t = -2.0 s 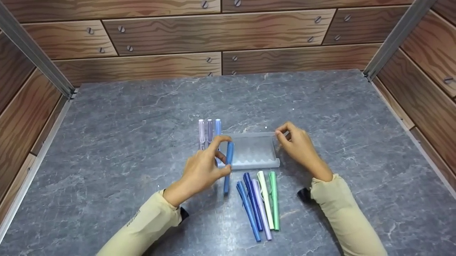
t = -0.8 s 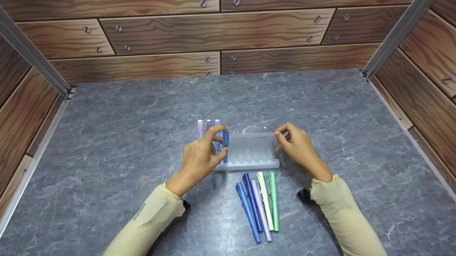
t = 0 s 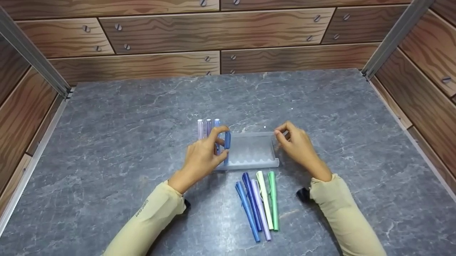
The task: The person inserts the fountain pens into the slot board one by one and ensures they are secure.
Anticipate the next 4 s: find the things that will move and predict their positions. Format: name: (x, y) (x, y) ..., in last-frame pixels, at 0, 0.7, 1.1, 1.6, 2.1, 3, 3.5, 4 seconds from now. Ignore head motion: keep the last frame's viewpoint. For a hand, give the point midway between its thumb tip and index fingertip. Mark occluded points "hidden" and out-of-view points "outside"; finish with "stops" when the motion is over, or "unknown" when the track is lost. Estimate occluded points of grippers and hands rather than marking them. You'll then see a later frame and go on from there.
left hand: (235, 143) (235, 139) (233, 135) (235, 142) (243, 167) (248, 193) (247, 195) (246, 197)

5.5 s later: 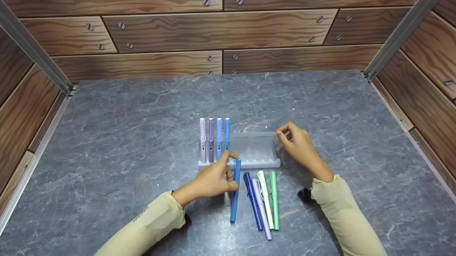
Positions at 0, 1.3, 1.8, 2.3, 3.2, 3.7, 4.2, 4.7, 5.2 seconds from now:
steel blue fountain pen: (235, 191) (232, 154) (233, 145) (234, 142) (236, 144) (235, 143) stops
left hand: (243, 175) (237, 147) (237, 140) (239, 138) (242, 139) (242, 136) (243, 137) (248, 158) (252, 182)

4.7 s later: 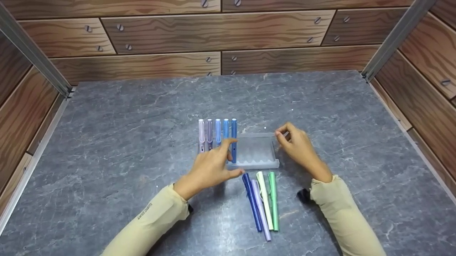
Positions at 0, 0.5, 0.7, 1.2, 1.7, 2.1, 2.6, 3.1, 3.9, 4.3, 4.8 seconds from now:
navy blue fountain pen: (252, 202) (252, 202) (252, 202) (252, 202) (252, 202) (250, 201) (243, 198) (241, 194) (242, 180) (242, 167) (244, 154)
left hand: (247, 158) (251, 183) (251, 186) (253, 188) (252, 187) (252, 186) (249, 182) (252, 178) (252, 162) (250, 154) (251, 146)

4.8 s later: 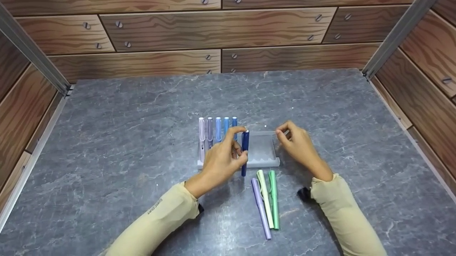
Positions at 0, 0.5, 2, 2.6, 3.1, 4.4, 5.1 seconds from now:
navy blue fountain pen: (245, 153) (244, 146) (244, 142) (244, 141) stops
left hand: (251, 145) (250, 139) (252, 136) (252, 134) (253, 139) (265, 189) (264, 192)

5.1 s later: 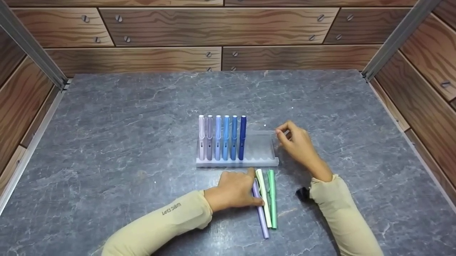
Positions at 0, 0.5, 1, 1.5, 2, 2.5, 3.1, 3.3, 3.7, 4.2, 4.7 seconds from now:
lavender fountain pen: (260, 208) (255, 208) (254, 208) (253, 208) (248, 205) (250, 192) (252, 166) (252, 162) (250, 148) (250, 141) (251, 142)
left hand: (262, 191) (257, 190) (255, 191) (256, 192) (257, 189) (259, 178) (257, 155) (256, 152) (254, 143) (254, 135) (257, 135)

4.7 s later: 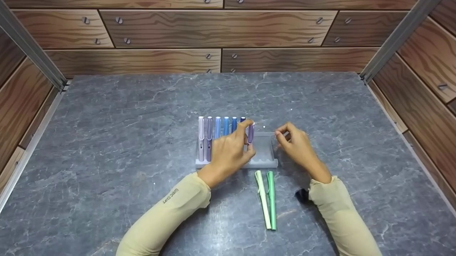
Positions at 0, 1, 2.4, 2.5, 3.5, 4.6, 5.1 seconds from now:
left hand: (256, 136) (256, 135) (269, 173) (270, 176) (264, 185) stops

